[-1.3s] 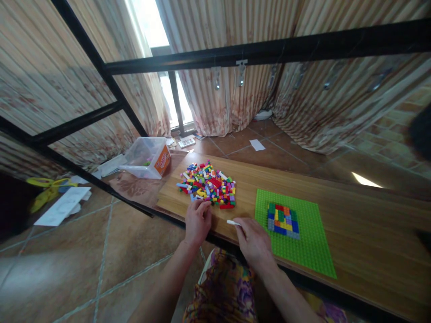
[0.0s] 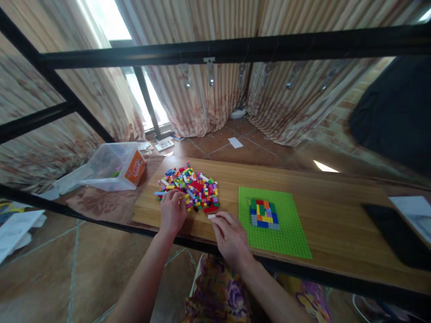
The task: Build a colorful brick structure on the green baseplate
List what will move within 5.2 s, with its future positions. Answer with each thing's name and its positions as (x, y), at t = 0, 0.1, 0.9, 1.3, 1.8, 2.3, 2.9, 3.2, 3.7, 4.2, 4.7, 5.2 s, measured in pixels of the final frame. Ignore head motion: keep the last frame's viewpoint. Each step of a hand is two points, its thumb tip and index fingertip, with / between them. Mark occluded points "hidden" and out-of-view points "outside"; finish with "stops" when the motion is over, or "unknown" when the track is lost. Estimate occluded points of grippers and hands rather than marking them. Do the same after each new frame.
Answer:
yellow brick: hidden hidden (262, 232) (269, 230) (262, 231) (227, 213) (219, 212) hidden hidden hidden hidden hidden
left hand: (184, 198)/(186, 197) (186, 199)/(188, 197) (258, 233)/(264, 231) (264, 232)/(268, 224) (257, 234)/(260, 233) (201, 221)/(204, 216) (185, 222)/(189, 219) (181, 212)/(182, 202) (190, 206)/(194, 200) (187, 207)/(191, 205) stops
right hand: (215, 224)/(208, 222) (218, 225)/(210, 222) (269, 235)/(260, 229) (276, 234)/(270, 225) (268, 236)/(262, 232) (233, 216)/(228, 217) (222, 214)/(219, 212) (212, 212)/(209, 208) (209, 205)/(206, 200) (200, 205)/(198, 201) (197, 204)/(195, 200) (199, 206)/(198, 206)

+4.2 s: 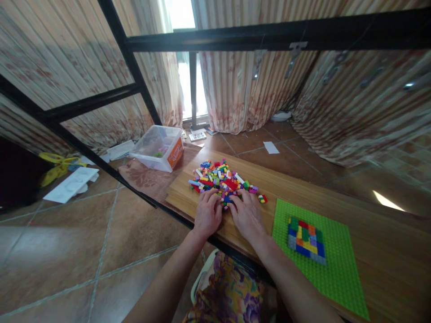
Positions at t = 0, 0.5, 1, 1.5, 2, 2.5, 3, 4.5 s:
small blue brick: hidden hidden (231, 206) (251, 222) (277, 241) (301, 263) (348, 253) (314, 225)
small dark blue brick: hidden hidden hidden hidden (273, 240) (280, 251) hidden hidden
left hand: (218, 203)/(223, 202) (221, 202)/(224, 201) (222, 202)/(224, 199) (251, 219)/(251, 214) (283, 240)/(274, 239) (286, 244)/(275, 244) (234, 191)/(233, 194) (311, 221)/(309, 228)
right hand: (231, 204)/(230, 199) (229, 202)/(226, 198) (231, 205)/(229, 205) (254, 217)/(246, 213) (280, 239)/(272, 240) (314, 266)/(296, 263) (348, 254)/(341, 247) (319, 227)/(312, 223)

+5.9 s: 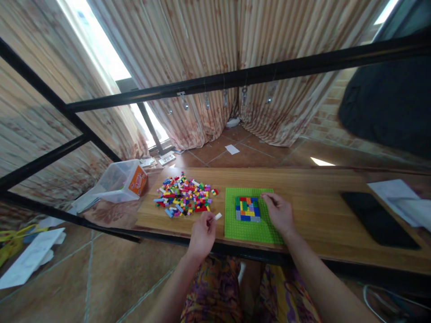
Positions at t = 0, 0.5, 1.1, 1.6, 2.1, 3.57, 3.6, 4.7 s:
long white brick: (218, 216) (249, 206) (255, 207) hidden hidden (253, 207) stops
left hand: (214, 220)/(216, 221) (246, 208)/(249, 211) (254, 209)/(253, 211) (252, 204)/(252, 206) (254, 204)/(254, 208) (251, 219)/(255, 214) (249, 220)/(254, 215) (218, 203)/(217, 202)
right hand: (264, 196)/(261, 196) (264, 196)/(259, 196) (263, 196)/(259, 196) (264, 196)/(259, 196) (256, 199)/(253, 198) (260, 196)/(256, 197) stops

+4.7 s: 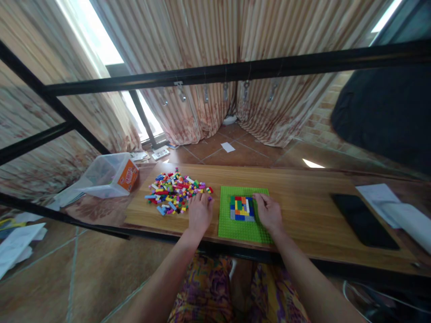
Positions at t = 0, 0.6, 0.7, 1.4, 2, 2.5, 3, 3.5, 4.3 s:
yellow brick: (202, 209) (202, 209) (202, 209) (202, 209) (202, 209) (199, 210) (195, 211) (208, 212) (245, 205)
left hand: (212, 201)/(212, 201) (253, 202)/(253, 202) (252, 202)/(253, 202) (250, 201)/(249, 199) (251, 206)/(249, 198) (201, 212)/(201, 205) (190, 216)/(193, 202) (203, 218)/(208, 209) (242, 210)/(246, 202)

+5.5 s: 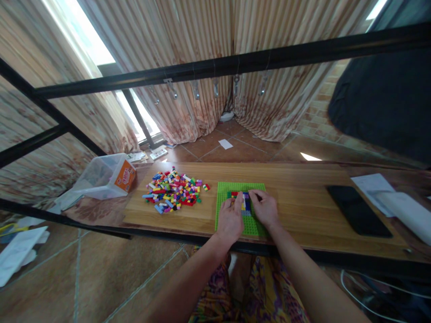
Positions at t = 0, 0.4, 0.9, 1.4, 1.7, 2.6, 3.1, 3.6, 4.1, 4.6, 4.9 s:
long light blue brick: (159, 209) (159, 209) (159, 209) (159, 209) (159, 209) (154, 214) (183, 210) stops
small purple brick: hidden hidden hidden hidden hidden hidden hidden hidden hidden (215, 205) (232, 203)
left hand: (238, 213)/(244, 193) (238, 213)/(244, 195) (197, 213)/(197, 199) (175, 216)/(179, 209) (171, 218)/(175, 214) (160, 212)/(152, 202) (186, 214)/(186, 206) (160, 200)/(162, 196) (160, 196)/(160, 194) (215, 205)/(220, 204) (231, 202)/(236, 202)

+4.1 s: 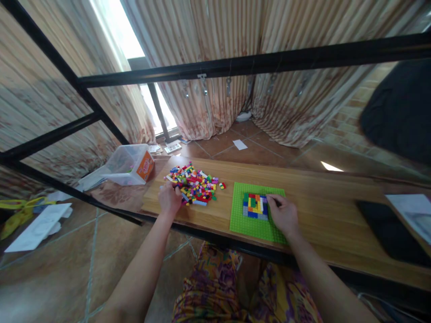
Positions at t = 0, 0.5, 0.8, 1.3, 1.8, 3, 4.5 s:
small purple brick: hidden (232, 203) (250, 204) (252, 202) hidden hidden hidden
left hand: (177, 188)/(177, 186) (232, 203)/(237, 203) (249, 203)/(254, 203) (251, 202)/(256, 202) (256, 199)/(260, 201) (257, 216)/(257, 204) (176, 207)/(176, 195)

